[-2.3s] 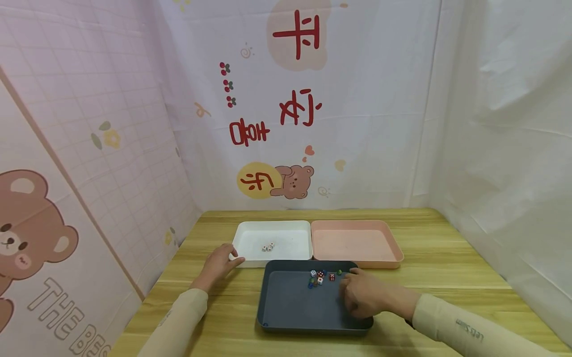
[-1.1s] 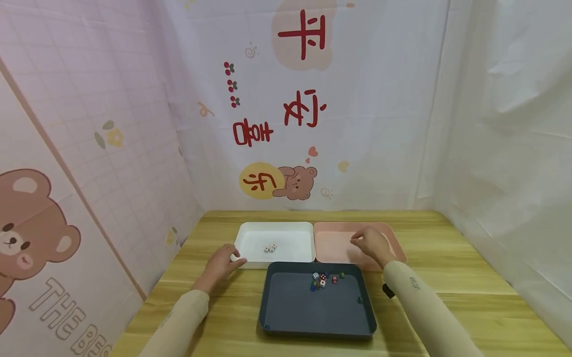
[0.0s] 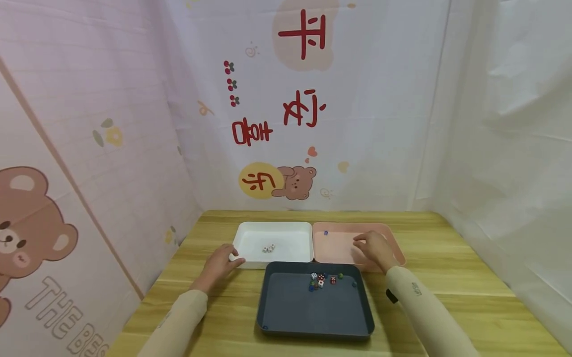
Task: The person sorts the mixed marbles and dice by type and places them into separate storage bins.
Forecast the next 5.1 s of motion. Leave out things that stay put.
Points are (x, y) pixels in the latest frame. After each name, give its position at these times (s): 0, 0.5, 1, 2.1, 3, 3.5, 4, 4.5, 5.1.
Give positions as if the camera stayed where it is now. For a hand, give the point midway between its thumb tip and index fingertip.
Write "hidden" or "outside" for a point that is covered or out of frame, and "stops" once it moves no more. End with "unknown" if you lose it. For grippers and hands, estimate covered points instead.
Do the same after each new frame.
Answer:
dark green marble: (354, 285) (354, 285) (354, 285) (354, 285) (354, 283) (354, 282) (355, 281) (352, 280) (350, 261)
right hand: (355, 243) (353, 246) (347, 251) (346, 257) (344, 273) (350, 280) (355, 282) (351, 280) (348, 259)

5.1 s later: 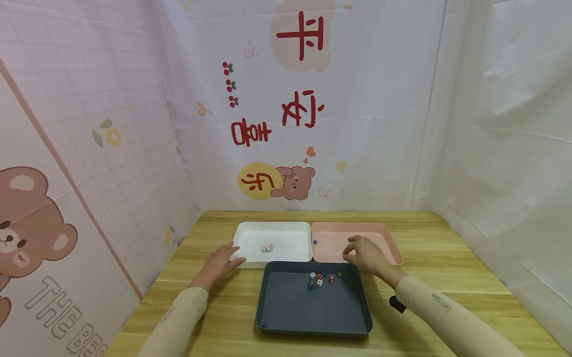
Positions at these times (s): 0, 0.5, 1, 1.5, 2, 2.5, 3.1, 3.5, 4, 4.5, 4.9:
dark green marble: (345, 257) (355, 245) (355, 245) (351, 242) (368, 232) stops
right hand: (346, 258) (357, 248) (358, 248) (358, 244) (361, 246) (359, 250) (353, 251) (347, 256) (341, 271) (342, 279) (341, 282)

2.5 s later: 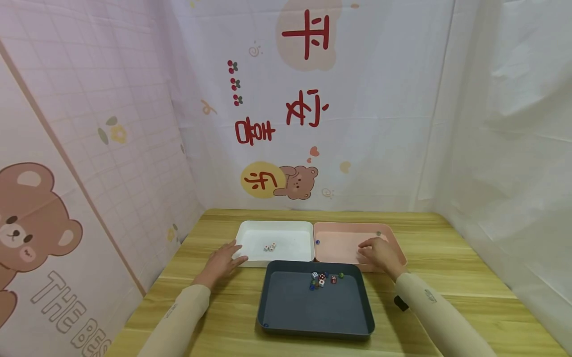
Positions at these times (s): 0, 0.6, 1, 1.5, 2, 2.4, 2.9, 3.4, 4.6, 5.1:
yellow-green marble: (341, 275) (341, 275) (341, 275) (341, 275) (342, 276) (341, 278) (337, 271) (338, 258) (346, 245) (346, 244)
right hand: (361, 250) (356, 252) (349, 256) (343, 272) (344, 279) (343, 282) (338, 273) (341, 259) (350, 248) (350, 246)

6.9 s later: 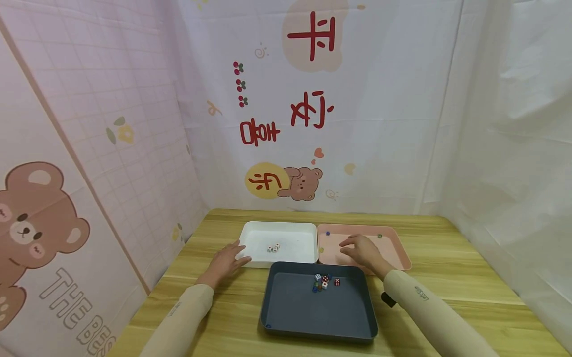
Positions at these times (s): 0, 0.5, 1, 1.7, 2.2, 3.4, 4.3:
blue marble: (315, 290) (315, 290) (315, 290) (314, 285) (313, 288) (317, 273) (343, 252)
right hand: (342, 249) (332, 255) (322, 266) (315, 287) (314, 292) (319, 276) (341, 257)

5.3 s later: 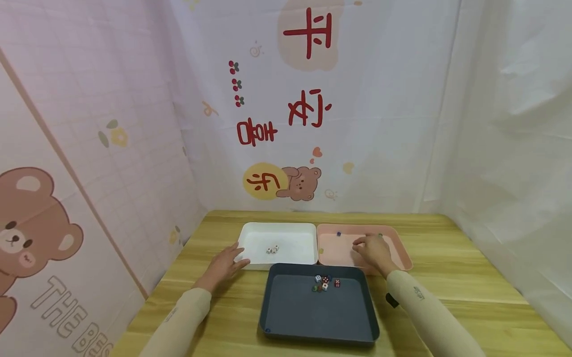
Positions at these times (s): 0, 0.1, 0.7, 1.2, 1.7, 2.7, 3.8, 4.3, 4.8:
blue marble: (354, 246) (354, 245) (322, 234) stops
right hand: (356, 248) (356, 247) (362, 245) (358, 245) (346, 247) (323, 264) (314, 291) (314, 289) (318, 282)

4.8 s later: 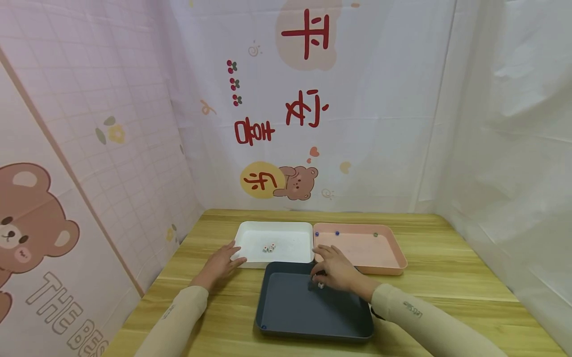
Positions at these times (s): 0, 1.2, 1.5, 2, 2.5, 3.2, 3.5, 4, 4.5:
yellow-green marble: (312, 278) (329, 258) (335, 254) (346, 247) (350, 246) (325, 241) stops
right hand: (314, 280) (331, 261) (337, 257) (347, 250) (352, 248) (354, 246) (355, 246) (352, 248) (340, 248)

